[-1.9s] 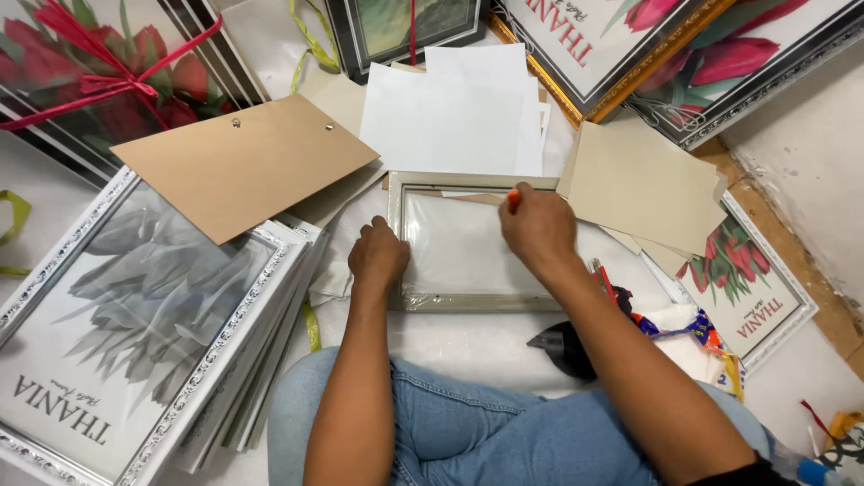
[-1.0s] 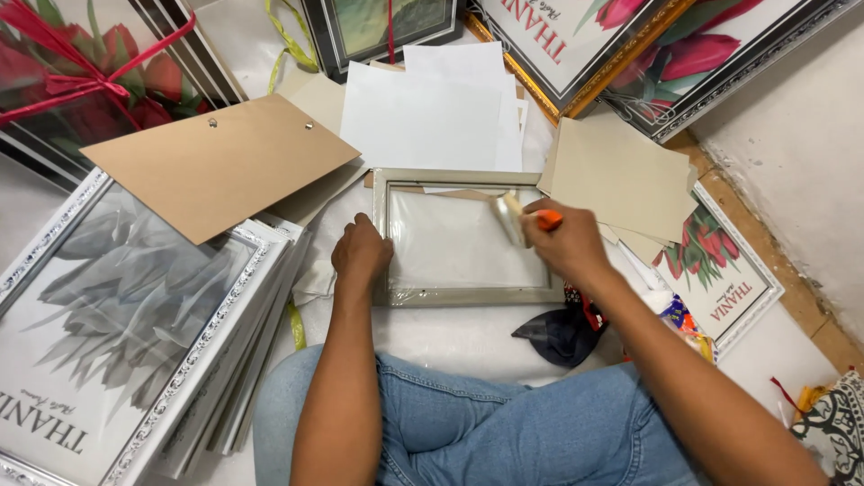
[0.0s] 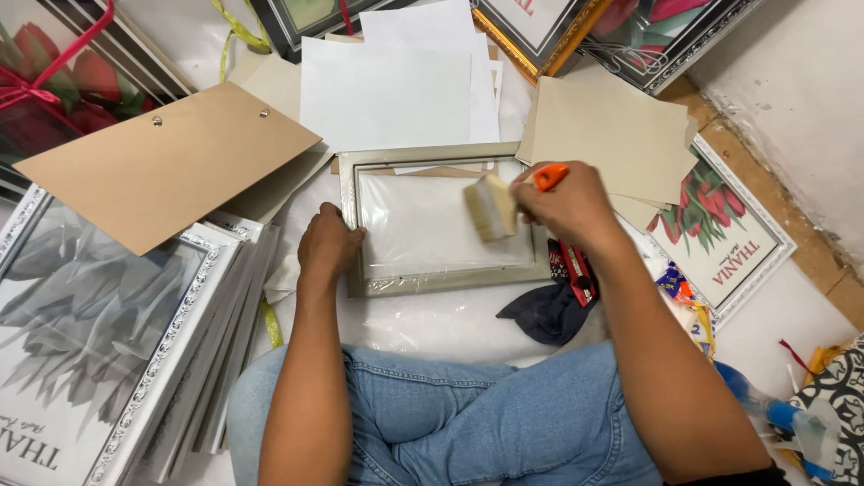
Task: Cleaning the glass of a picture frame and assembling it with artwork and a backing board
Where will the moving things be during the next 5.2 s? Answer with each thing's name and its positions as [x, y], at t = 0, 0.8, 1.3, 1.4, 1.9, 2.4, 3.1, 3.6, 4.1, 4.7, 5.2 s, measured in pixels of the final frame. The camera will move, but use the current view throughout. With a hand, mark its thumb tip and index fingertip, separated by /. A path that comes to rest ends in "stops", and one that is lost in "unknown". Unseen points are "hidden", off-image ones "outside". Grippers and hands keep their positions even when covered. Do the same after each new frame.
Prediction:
paintbrush with orange-tipped handle: [506, 201] [426, 205] [487, 226] [526, 212] [537, 140] [512, 158] [455, 196] [417, 184] [523, 159] [521, 157] [503, 195]
left hand: [360, 231]/[337, 220] [390, 291]/[336, 215] [393, 296]/[329, 219] [392, 294]/[328, 219] [385, 264]/[325, 212] [385, 237]/[326, 200] [342, 195]/[312, 185] [351, 189]/[323, 180] [357, 197]/[331, 186] [359, 195]/[328, 187] [364, 190]/[333, 183]
right hand: [521, 198]/[520, 192] [450, 185]/[450, 188] [488, 193]/[502, 200] [521, 178]/[538, 182] [518, 145]/[526, 161] [509, 152]/[517, 161] [453, 176]/[469, 191] [432, 182]/[430, 176] [533, 147]/[542, 160] [529, 152]/[529, 156] [497, 203]/[506, 205]

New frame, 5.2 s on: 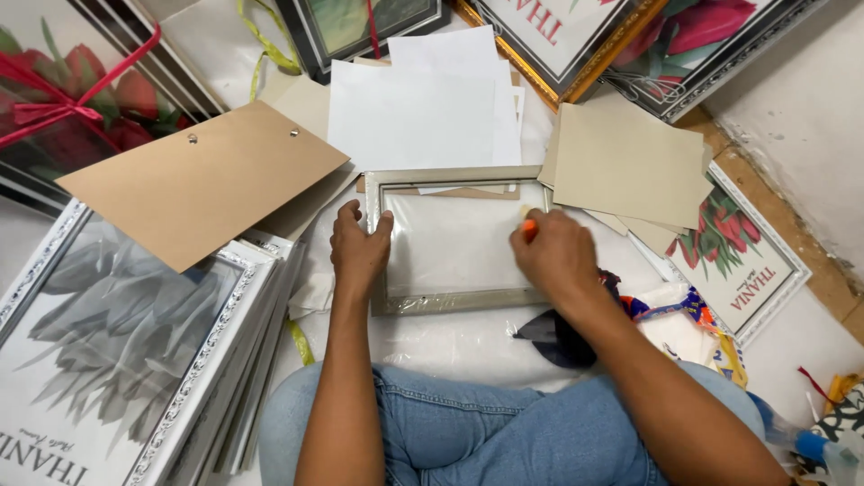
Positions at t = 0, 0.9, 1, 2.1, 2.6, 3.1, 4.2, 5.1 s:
paintbrush with orange-tipped handle: [528, 224] [409, 190] [411, 190] [462, 246] [472, 227] [526, 196] [620, 252] [680, 279]
right hand: [523, 232]/[531, 234] [429, 178]/[427, 181] [432, 173]/[431, 174] [485, 237]/[487, 231] [473, 233]/[475, 232] [549, 186]/[545, 185] [610, 264]/[617, 256] [619, 275]/[630, 245]

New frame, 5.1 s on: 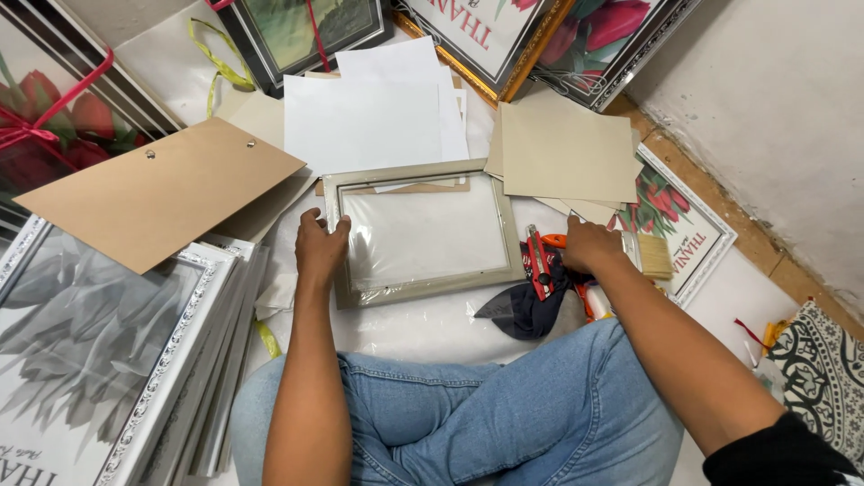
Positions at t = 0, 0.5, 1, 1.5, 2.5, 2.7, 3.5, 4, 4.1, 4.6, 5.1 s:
paintbrush with orange-tipped handle: [618, 251] [600, 222] stops
dark cleaning cloth: [522, 309] [522, 309] [540, 296] [688, 285] [614, 443] [604, 418] [634, 440] [593, 404] [583, 370] [578, 394] [633, 379]
left hand: [345, 220]/[315, 214] [346, 220]/[315, 215] [347, 220]/[317, 213] [474, 254]/[456, 204] [660, 401]/[668, 388] [560, 344]/[565, 364] [639, 456]/[626, 404] [562, 366]/[586, 351] [546, 356]/[574, 328] [565, 381]/[567, 392] [535, 358]/[500, 308]
right hand: [569, 256]/[576, 228] [554, 278]/[570, 260] [587, 256]/[606, 250] [785, 279]/[780, 276] [633, 438]/[607, 426] [659, 421]/[621, 397] [669, 399]/[628, 383] [678, 415]/[673, 395] [618, 467]/[621, 362] [621, 395]/[587, 366] [668, 344]/[615, 296]

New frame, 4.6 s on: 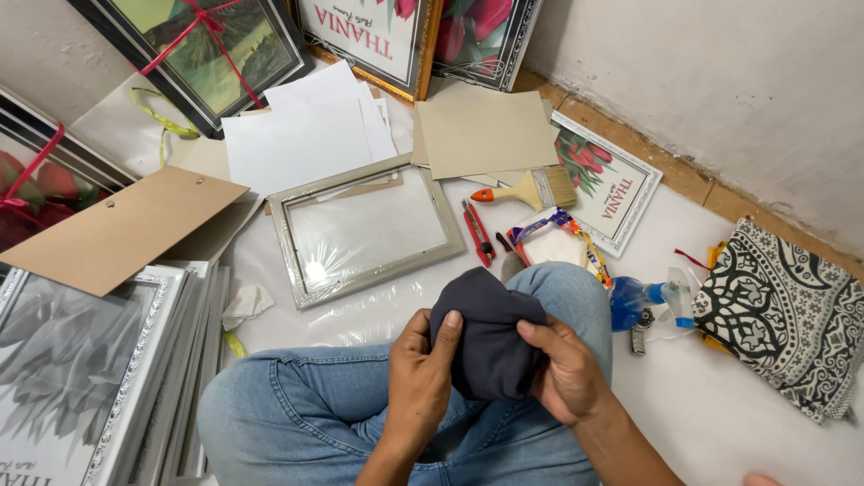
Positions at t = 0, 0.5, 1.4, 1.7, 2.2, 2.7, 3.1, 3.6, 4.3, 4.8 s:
dark cleaning cloth: [487, 335] [510, 304] [365, 208] [296, 215] [421, 182] [290, 217] [330, 275] [317, 236] [357, 255] [411, 240]
left hand: [455, 318]/[465, 330] [428, 304]/[403, 273] [296, 246]/[274, 230] [296, 248]/[277, 231] [289, 250]/[273, 231] [294, 256]/[275, 229] stops
right hand: [525, 328]/[499, 312] [525, 266]/[493, 240] [363, 231]/[369, 211] [304, 238]/[296, 216] [428, 206]/[428, 183] [312, 235]/[298, 218] [356, 269]/[334, 282] [345, 243]/[318, 244] [386, 264]/[359, 264] [444, 245]/[418, 246]

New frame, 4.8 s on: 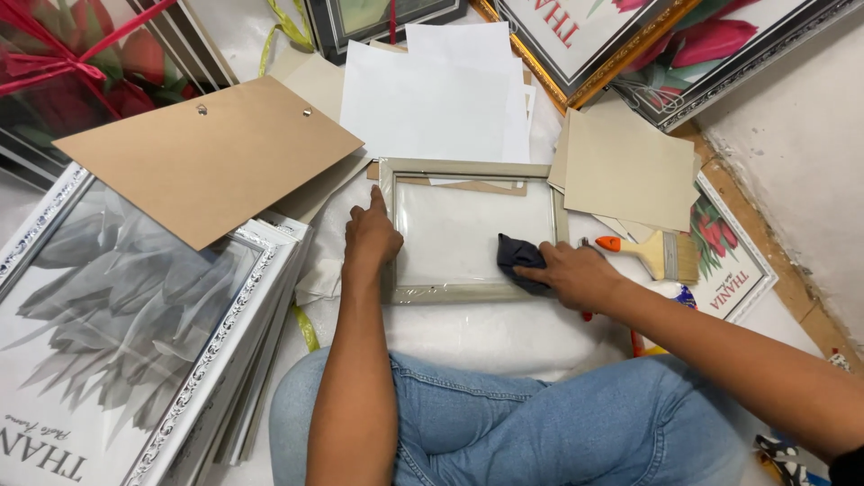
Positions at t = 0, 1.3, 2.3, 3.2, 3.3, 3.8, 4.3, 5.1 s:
dark cleaning cloth: [521, 261] [416, 183] [533, 254] [420, 188] [408, 216] [517, 224] [431, 188] [480, 235]
right hand: [562, 282]/[525, 268] [430, 215]/[414, 182] [548, 295]/[535, 263] [437, 223]/[418, 191] [431, 259]/[407, 232] [515, 268]/[513, 229] [445, 227]/[425, 192] [493, 283]/[478, 243]

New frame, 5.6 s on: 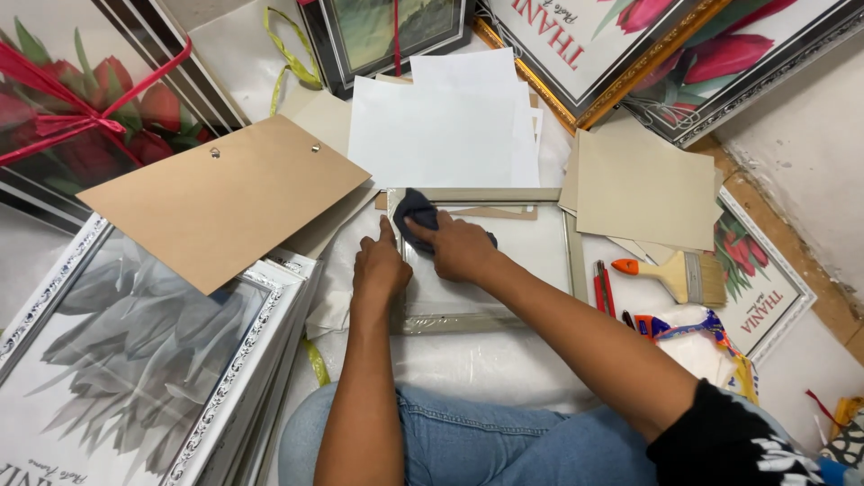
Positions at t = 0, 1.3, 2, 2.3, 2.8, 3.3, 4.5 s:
dark cleaning cloth: [417, 219] [536, 225] [497, 228] [556, 257] [494, 302] [488, 294] [508, 291]
left hand: [394, 265]/[380, 222] [397, 264]/[380, 221] [395, 266]/[378, 224] [393, 264]/[377, 222] [399, 265]/[375, 222] [398, 265]/[372, 222] [526, 308]/[507, 268]
right hand: [438, 252]/[411, 225] [560, 251]/[549, 233] [516, 256]/[497, 228] [563, 286]/[566, 263] [511, 322]/[497, 315] [506, 319]/[489, 293] [492, 265]/[479, 261]

